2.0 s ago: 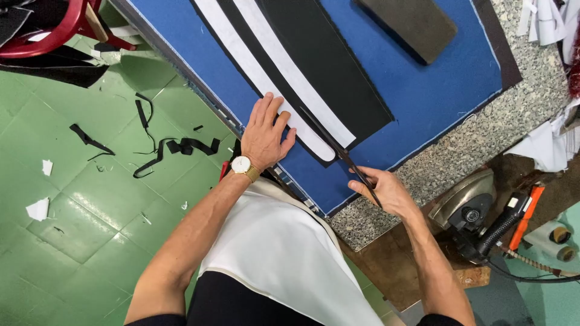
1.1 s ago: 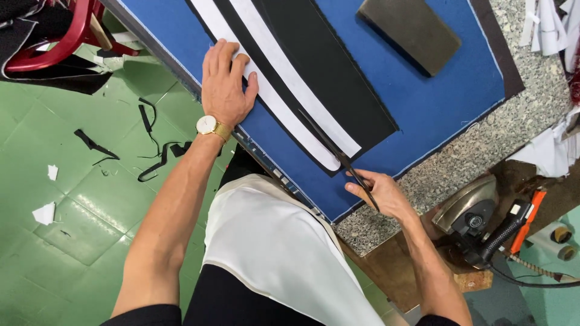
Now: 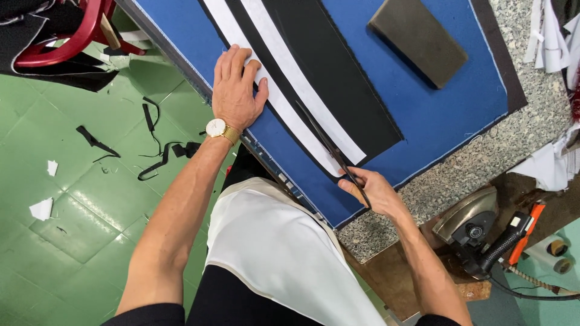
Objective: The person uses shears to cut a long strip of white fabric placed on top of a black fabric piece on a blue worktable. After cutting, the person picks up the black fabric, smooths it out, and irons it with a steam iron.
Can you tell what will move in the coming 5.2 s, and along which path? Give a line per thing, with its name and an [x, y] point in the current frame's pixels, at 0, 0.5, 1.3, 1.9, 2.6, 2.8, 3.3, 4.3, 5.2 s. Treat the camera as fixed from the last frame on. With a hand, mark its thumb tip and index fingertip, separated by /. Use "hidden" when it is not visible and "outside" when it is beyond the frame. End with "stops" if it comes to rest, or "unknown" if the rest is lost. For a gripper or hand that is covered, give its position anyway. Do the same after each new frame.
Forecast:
large black tailor's shears: [335, 154] [335, 154] [328, 147] [323, 139] [324, 139] [324, 138] [320, 134] [315, 129] [308, 120]
left hand: [264, 77]/[258, 67] [264, 77]/[258, 67] [263, 78]/[257, 66] [263, 78]/[256, 66] [260, 65]/[252, 36] [247, 44]/[235, 6] stops
right hand: [339, 181]/[336, 176] [339, 181]/[335, 178] [330, 173]/[329, 167] [323, 164]/[324, 158] [324, 164]/[325, 158] [325, 164]/[325, 159] [322, 160]/[322, 155] [315, 153]/[317, 148] [306, 145]/[309, 147]

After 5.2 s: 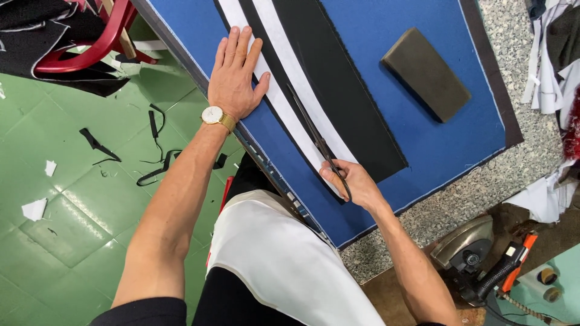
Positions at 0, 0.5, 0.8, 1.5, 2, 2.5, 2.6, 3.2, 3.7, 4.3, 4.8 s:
large black tailor's shears: [322, 146] [320, 144] [319, 141] [313, 130] [311, 129] [307, 124] [305, 121] [303, 117] [300, 109] [295, 100] [291, 96]
left hand: [269, 72]/[261, 36] [269, 72]/[261, 37] [269, 73]/[260, 37] [266, 71]/[256, 49] [266, 71]/[256, 49] [265, 70]/[256, 49] [265, 71]/[255, 49] [267, 71]/[255, 47] [248, 44]/[237, 24] stops
right hand: [320, 170]/[320, 170] [318, 169]/[318, 167] [317, 164]/[317, 166] [310, 153]/[311, 156] [309, 151]/[309, 154] [305, 148]/[305, 154] [302, 143]/[302, 149] [301, 143]/[304, 145] [297, 134]/[302, 137] [293, 125]/[298, 130] [289, 122]/[293, 125]

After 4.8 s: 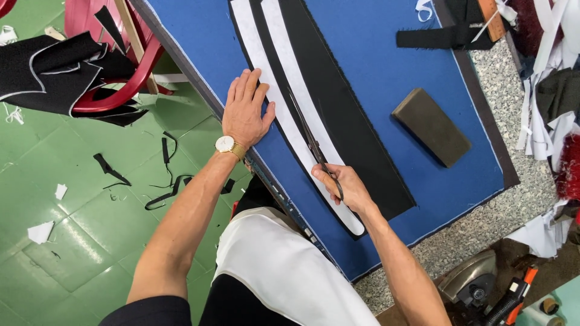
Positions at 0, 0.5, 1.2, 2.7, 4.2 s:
large black tailor's shears: [314, 147] [313, 144] [310, 141] [301, 125] [294, 109]
right hand: [313, 171]/[314, 171] [312, 167]/[313, 169] [309, 163]/[312, 168] [298, 146]/[300, 153] [291, 129]/[295, 141]

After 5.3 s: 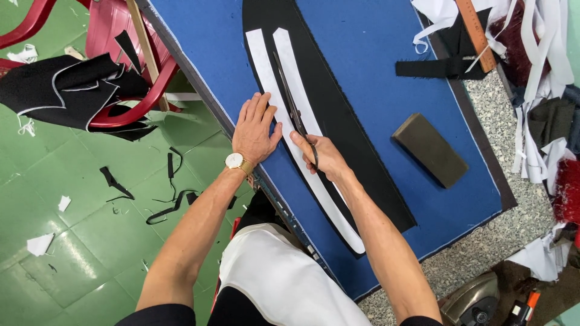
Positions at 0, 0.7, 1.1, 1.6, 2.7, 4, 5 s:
large black tailor's shears: [296, 117] [293, 111] [290, 105] [289, 103] [282, 85] [291, 104] [282, 82]
right hand: [290, 132]/[294, 148] [286, 125]/[291, 142] [284, 119]/[287, 137] [283, 117]/[285, 132] [275, 97]/[279, 117] [292, 113]/[293, 132] [285, 92]/[283, 111]

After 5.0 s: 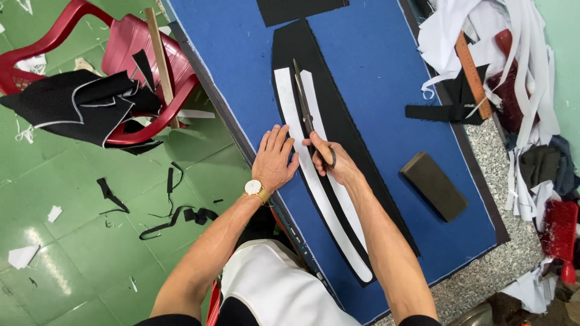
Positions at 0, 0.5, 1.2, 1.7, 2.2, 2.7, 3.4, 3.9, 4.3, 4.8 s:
large black tailor's shears: [307, 120] [306, 122] [400, 291] outside outside [427, 318] [430, 307] [430, 306] [418, 294] [413, 289]
round-ended white strip on black backing: [311, 178] [311, 178] [311, 178] [309, 178] [306, 179] [297, 183] [284, 169] stops
left hand: [297, 153]/[292, 139] [296, 153]/[292, 139] [314, 183]/[314, 163] [356, 289]/[365, 267] [361, 295]/[372, 270] [372, 294]/[380, 268] [368, 286]/[377, 265] stops
right hand: [311, 130]/[305, 144] [302, 135]/[302, 147] [390, 320]/[389, 300] outside outside outside outside/[434, 313] outside/[431, 322] outside/[426, 307] [422, 323]/[421, 306]

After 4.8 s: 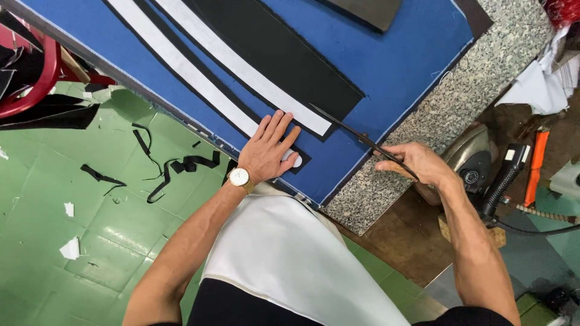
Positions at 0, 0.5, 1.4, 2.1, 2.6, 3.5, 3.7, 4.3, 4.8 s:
large black tailor's shears: [364, 139] [350, 133] [336, 128] [333, 126] [325, 119] [309, 107] [303, 102] stops
left hand: [300, 153]/[301, 127] [299, 153]/[300, 127] [231, 97]/[225, 63] [228, 97]/[223, 62] stops
right hand: [378, 171]/[382, 155] [359, 164]/[364, 147] [343, 154]/[350, 141] [339, 154]/[345, 143] [332, 149]/[338, 138] [313, 137]/[323, 126] [305, 130]/[318, 119] stops

